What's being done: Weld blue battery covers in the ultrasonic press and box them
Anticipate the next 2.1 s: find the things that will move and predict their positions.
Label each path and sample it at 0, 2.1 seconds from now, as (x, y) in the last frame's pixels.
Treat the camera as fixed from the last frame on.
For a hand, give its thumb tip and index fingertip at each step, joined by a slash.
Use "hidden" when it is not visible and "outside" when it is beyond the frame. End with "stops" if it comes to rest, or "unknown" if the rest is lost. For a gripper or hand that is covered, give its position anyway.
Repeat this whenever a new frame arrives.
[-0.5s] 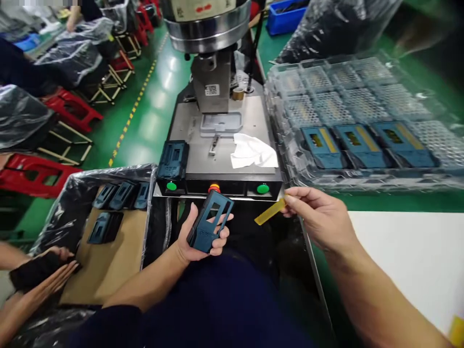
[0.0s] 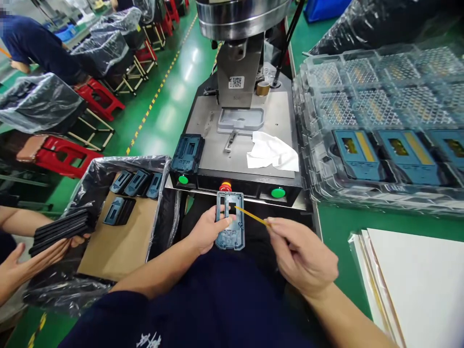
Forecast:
blue battery cover: (231, 221) (243, 117)
yellow plastic strip: (252, 216) (239, 122)
left hand: (236, 216)/(231, 211) (190, 213)/(196, 208)
right hand: (271, 232)/(269, 226) (252, 126)/(249, 112)

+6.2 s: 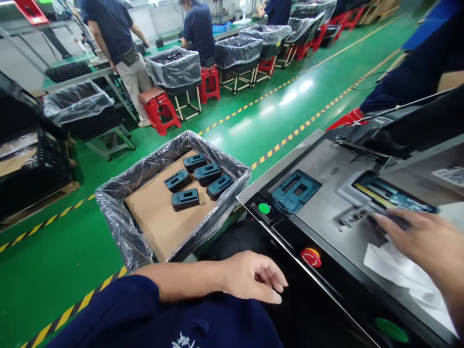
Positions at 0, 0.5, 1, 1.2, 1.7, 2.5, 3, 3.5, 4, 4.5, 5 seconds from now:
blue battery cover: hidden hidden (384, 194) (380, 199) (317, 302) (337, 332) (335, 335) (330, 325) (324, 336) (320, 331) (323, 338)
yellow plastic strip: hidden hidden (372, 196) (367, 201) (321, 296) (342, 327) (340, 329) (329, 316) (325, 322) (324, 317) (326, 322)
left hand: (285, 309)/(285, 289) (264, 270)/(266, 257) (245, 234)/(245, 228) (246, 228)/(245, 224) (290, 281)/(295, 246) (306, 303)/(297, 291) (304, 300)/(288, 295) (314, 321)/(296, 263) (298, 275)/(291, 273) (300, 264)/(290, 271) (303, 275)/(290, 274)

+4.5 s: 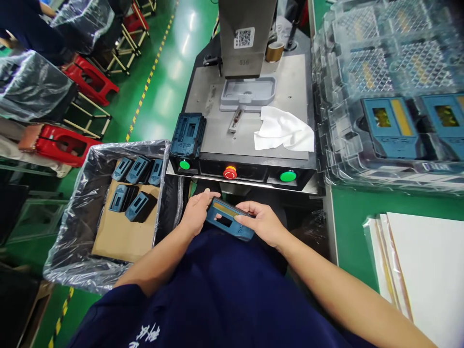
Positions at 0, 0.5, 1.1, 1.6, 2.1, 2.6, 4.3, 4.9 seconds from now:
blue battery cover: (230, 219) (232, 222) (232, 223) (242, 221) outside outside outside outside
yellow plastic strip: (227, 210) (229, 211) (231, 215) (241, 210) outside outside outside outside
white cloth: (283, 130) (283, 130) (283, 130) (283, 130) (283, 130) (283, 130) (302, 123) (282, 84)
left hand: (212, 187)/(220, 195) (219, 192)/(222, 197) (231, 208)/(225, 205) (237, 200)/(237, 200) (229, 204)/(227, 200) (230, 202)/(230, 203) (213, 200)/(206, 189) unknown
right hand: (235, 217)/(235, 210) (238, 211)/(235, 208) (234, 219)/(232, 212) (258, 250)/(250, 211) outside outside (317, 104)/(307, 114) (256, 103)/(258, 97)

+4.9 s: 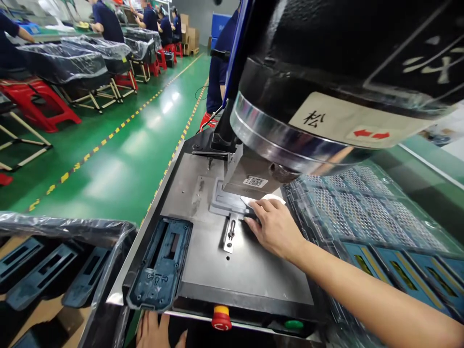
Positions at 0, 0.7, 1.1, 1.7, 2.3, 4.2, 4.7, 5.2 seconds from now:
white cloth: (267, 201) (234, 205) (231, 199) (218, 196) (273, 205) (284, 264) stops
right hand: (247, 217)/(247, 207) (231, 211)/(232, 200) (218, 202)/(226, 191) (213, 203)/(211, 196) (282, 199)/(278, 197) outside outside outside

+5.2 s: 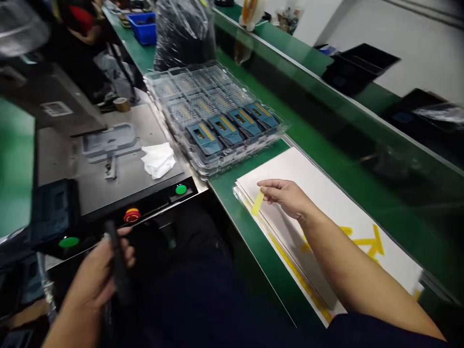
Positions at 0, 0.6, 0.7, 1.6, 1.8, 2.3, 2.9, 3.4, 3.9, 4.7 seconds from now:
blue battery cover: hidden (161, 248) (163, 246) (149, 237) (143, 229) (127, 141) (112, 139) stops
yellow plastic strip: (258, 201) (153, 219) (147, 225) (140, 243) (133, 237) (118, 150) (106, 146) (100, 145) (100, 145) hidden
right hand: (261, 190)/(258, 185) (169, 206)/(171, 201) (168, 218)/(164, 213) (157, 259)/(141, 240) (160, 247)/(145, 219) (140, 149)/(128, 132) (116, 143)/(117, 135) (111, 157)/(110, 149) (173, 193)/(176, 200) (170, 195)/(173, 203)

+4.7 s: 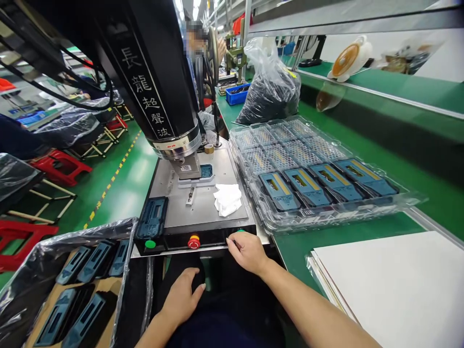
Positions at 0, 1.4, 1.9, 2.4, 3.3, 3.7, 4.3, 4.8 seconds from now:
blue battery cover: (197, 173) (195, 175) (191, 174) (191, 232) (205, 281) (200, 272) (201, 279) (198, 278)
yellow plastic strip: hidden (190, 178) (187, 178) (185, 235) (200, 271) (194, 267) (194, 269) (191, 268)
right hand: (230, 239)/(231, 247) (197, 179)/(201, 178) (196, 174)/(201, 176) (203, 228)/(211, 234) (206, 268)/(208, 263) (210, 261)/(205, 258) (209, 259)/(205, 262) (207, 270)/(201, 258)

